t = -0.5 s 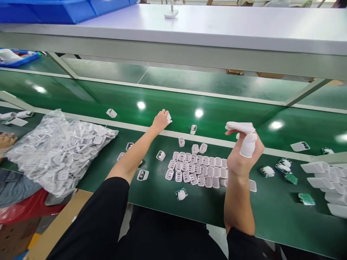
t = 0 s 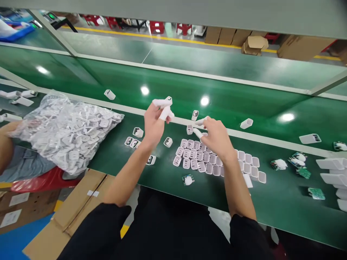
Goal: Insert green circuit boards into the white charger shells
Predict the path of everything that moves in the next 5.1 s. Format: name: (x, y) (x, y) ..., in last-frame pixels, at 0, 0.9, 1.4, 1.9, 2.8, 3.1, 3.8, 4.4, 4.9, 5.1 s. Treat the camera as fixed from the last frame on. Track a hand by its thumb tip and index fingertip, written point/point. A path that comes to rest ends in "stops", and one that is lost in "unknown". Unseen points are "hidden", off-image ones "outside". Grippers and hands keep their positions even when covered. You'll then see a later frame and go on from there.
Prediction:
white charger shell: (247, 123) (247, 123) (247, 123) (233, 123) (194, 121) (194, 120) (194, 117) (203, 117) (213, 113) (217, 110)
green circuit board: (188, 180) (189, 180) (232, 125) (239, 110) (206, 125) (207, 126) (201, 119) hidden hidden hidden
left hand: (171, 107)/(170, 104) (167, 150)/(169, 144) (211, 121)/(216, 113) unknown
right hand: (201, 129)/(198, 127) (190, 183)/(190, 172) (228, 134)/(239, 121) (232, 121)/(245, 103) (203, 146)/(218, 121) (206, 148)/(218, 123) (203, 135)/(211, 112) (206, 136)/(212, 115) (223, 121)/(210, 115) (218, 119)/(209, 116)

